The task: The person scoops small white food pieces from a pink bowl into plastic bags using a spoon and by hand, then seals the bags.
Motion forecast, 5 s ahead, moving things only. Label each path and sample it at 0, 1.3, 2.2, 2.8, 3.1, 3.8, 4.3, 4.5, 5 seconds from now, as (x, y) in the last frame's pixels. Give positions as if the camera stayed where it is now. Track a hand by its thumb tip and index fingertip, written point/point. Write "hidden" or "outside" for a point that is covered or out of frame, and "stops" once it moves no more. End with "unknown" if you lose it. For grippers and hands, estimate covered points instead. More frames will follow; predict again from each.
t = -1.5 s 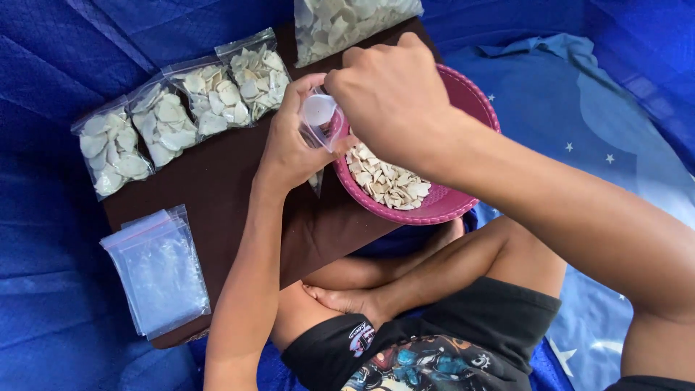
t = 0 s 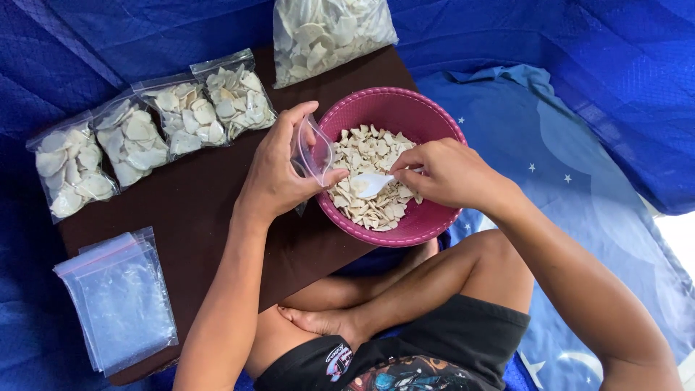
white plastic spoon: (382, 181) (309, 158) (433, 149) (414, 152) (410, 150) (406, 153) (400, 160) (382, 137) (388, 135)
left hand: (345, 178)/(315, 109) (344, 181)/(313, 107) (342, 179)/(311, 105) (343, 180)/(312, 106) (344, 177)/(311, 106) (343, 178)/(310, 108) (343, 179)/(310, 107) (343, 183)/(311, 106) (339, 178)/(302, 104)
right hand: (407, 176)/(400, 181) (338, 153)/(341, 142) (455, 144)/(457, 156) (441, 147)/(432, 152) (434, 145)/(428, 146) (426, 142)/(419, 141) (425, 150)/(417, 153) (413, 129)/(405, 135) (418, 121)/(422, 132)

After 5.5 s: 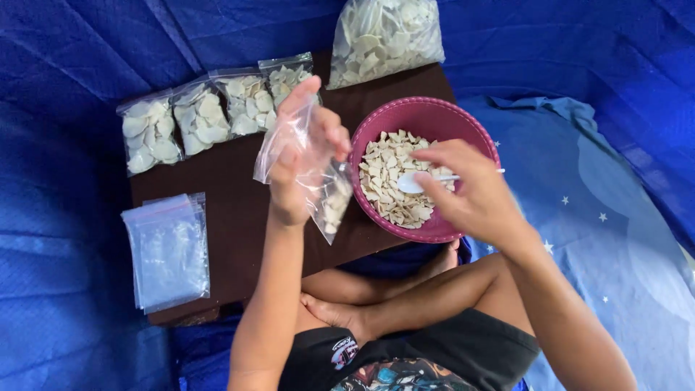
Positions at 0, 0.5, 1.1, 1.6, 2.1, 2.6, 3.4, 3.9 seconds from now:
white plastic spoon: (428, 180) (494, 187) stops
clear zip bag with a few food pieces: (313, 174) (398, 131) (474, 131) (474, 129) (454, 122) (462, 134) (464, 130) (435, 137)
left hand: (290, 151)/(317, 79) (393, 204)/(384, 165) (458, 175)/(465, 152) (452, 178)/(454, 163) (444, 172)/(448, 148) (445, 171)/(452, 144) (452, 170)/(451, 144) (451, 169)/(443, 157)
right hand: (420, 181)/(411, 158) (410, 180)/(411, 169) (468, 170)/(468, 162) (475, 167)/(467, 161) (474, 167)/(466, 159) (473, 170)/(468, 161) (459, 169)/(458, 159) (463, 169)/(458, 163)

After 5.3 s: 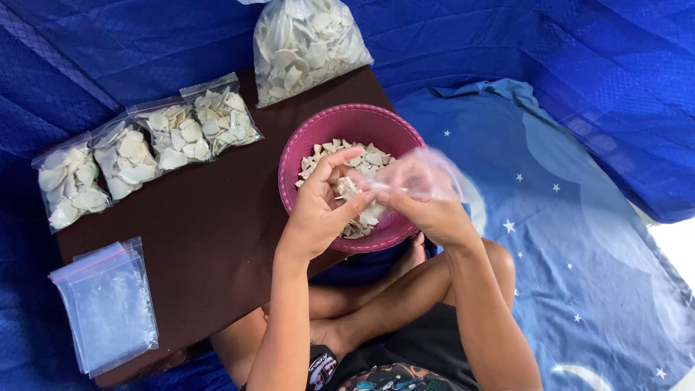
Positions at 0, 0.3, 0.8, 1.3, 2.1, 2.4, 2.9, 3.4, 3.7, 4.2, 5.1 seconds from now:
white plastic spoon: (361, 208) (361, 208) (361, 208) (361, 208) (361, 208) (361, 208) (364, 184) (372, 176) (381, 167) (348, 195) (387, 177)
clear zip bag with a few food pieces: (400, 182) (389, 172) (382, 162) (366, 158) (300, 218) (324, 220) (301, 219) (294, 217) (293, 219) (313, 215) (292, 207)
left hand: (375, 197)/(360, 149) (360, 178)/(345, 145) (380, 207)/(324, 143) (335, 193)/(308, 155) (341, 233)/(281, 159) (370, 234)/(280, 168) (312, 228)/(283, 145) (320, 223)/(271, 155) (323, 232)/(277, 149) (352, 235)/(292, 158) (329, 220)/(263, 148)
right hand: (374, 196)/(383, 188) (389, 177)/(384, 182) (387, 159)/(376, 166) (388, 168)/(382, 166) (319, 229)/(313, 234) (344, 218)/(334, 224) (393, 175)/(392, 180) (391, 166)/(390, 174) (409, 157)/(406, 164) (384, 186)/(374, 186) (417, 171)/(417, 179)

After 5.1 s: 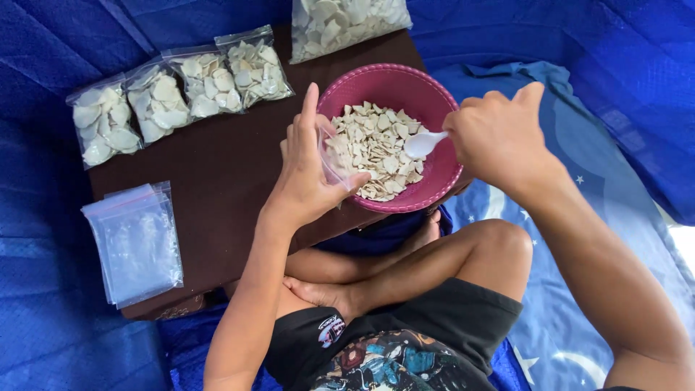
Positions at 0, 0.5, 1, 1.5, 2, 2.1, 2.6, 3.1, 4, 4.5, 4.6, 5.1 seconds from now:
white plastic spoon: (431, 140) (408, 163) (407, 154) (360, 137) (408, 157) (412, 143) stops
clear zip bag with a few food pieces: (335, 159) (333, 163) (332, 165) (337, 164) (294, 177) (290, 192) (230, 161) (268, 155) (269, 169) (303, 186) (359, 171) (529, 186)
left hand: (369, 177)/(313, 92) (372, 187)/(312, 100) (370, 186)/(313, 102) (374, 183)/(314, 102) (302, 161)/(262, 83) (282, 174)/(262, 72) (257, 206)/(241, 164) (253, 190)/(232, 161) (262, 195)/(260, 187) (296, 188)/(306, 190) (363, 195)/(355, 175) (530, 207)/(531, 215)
right hand: (464, 136)/(463, 145) (447, 152)/(432, 157) (442, 147)/(429, 150) (393, 120)/(394, 132) (418, 133)/(415, 116) (375, 168)/(359, 124) (268, 193)/(249, 154) (272, 183)/(260, 170) (280, 180)/(271, 175) (323, 198)/(307, 198) (388, 182)/(371, 184) (530, 197)/(517, 197)

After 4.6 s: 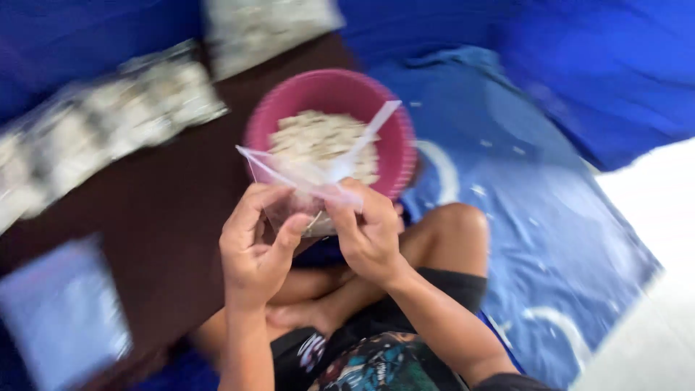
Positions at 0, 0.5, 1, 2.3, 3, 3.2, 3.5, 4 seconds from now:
white plastic spoon: (358, 147) (358, 147) (358, 147) (358, 147) (358, 147) (358, 147) (358, 147) (342, 177)
clear zip bag with a few food pieces: (302, 192) (464, 172) (473, 184) (292, 222) (162, 262) (157, 253) (161, 257) (229, 237)
left hand: (311, 215)/(299, 197) (468, 192)/(471, 198) (469, 192)/(480, 195) (292, 232)/(303, 222) (177, 262)/(162, 256) (225, 265)/(83, 239) (231, 237)/(114, 223) (273, 234)/(196, 197)
right hand: (334, 197)/(317, 202) (467, 181)/(457, 183) (487, 188)/(470, 191) (326, 206)/(312, 210) (178, 266)/(181, 254) (169, 258)/(166, 251) (178, 256)/(157, 245) (357, 166)/(359, 162)

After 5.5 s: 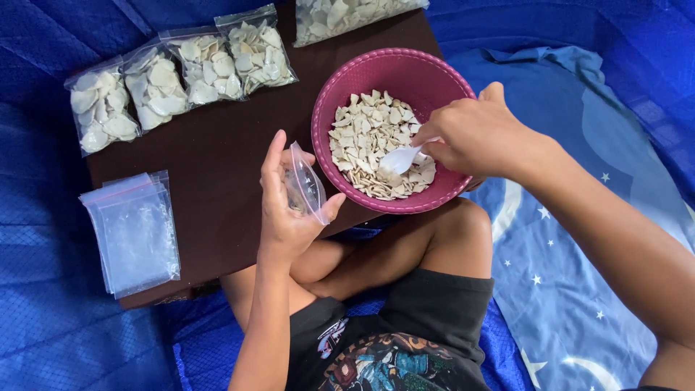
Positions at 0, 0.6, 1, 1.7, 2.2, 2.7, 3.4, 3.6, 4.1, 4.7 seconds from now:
white plastic spoon: (409, 154) (399, 158) (405, 165) (376, 150) (357, 117) (389, 156) (382, 145) (384, 142) (342, 154) (376, 158)
clear zip bag with a few food pieces: (304, 185) (317, 188) (319, 184) (320, 183) (309, 181) (303, 184) (301, 186) (307, 182) (330, 169) (273, 187)
left hand: (346, 198)/(280, 136) (364, 211)/(309, 142) (365, 210)/(314, 139) (360, 209)/(314, 142) (353, 204)/(301, 140) (349, 200)/(298, 139) (350, 200)/(295, 137) (357, 200)/(301, 132) (363, 191)/(319, 132) (255, 166)/(274, 136)
right hand: (434, 145)/(430, 148) (422, 147)/(422, 149) (426, 155)/(415, 160) (396, 148)/(394, 149) (377, 107)/(372, 100) (411, 149)/(408, 150) (399, 149)/(392, 146) (402, 145)/(393, 139) (368, 142)/(382, 144) (385, 127)/(379, 103)

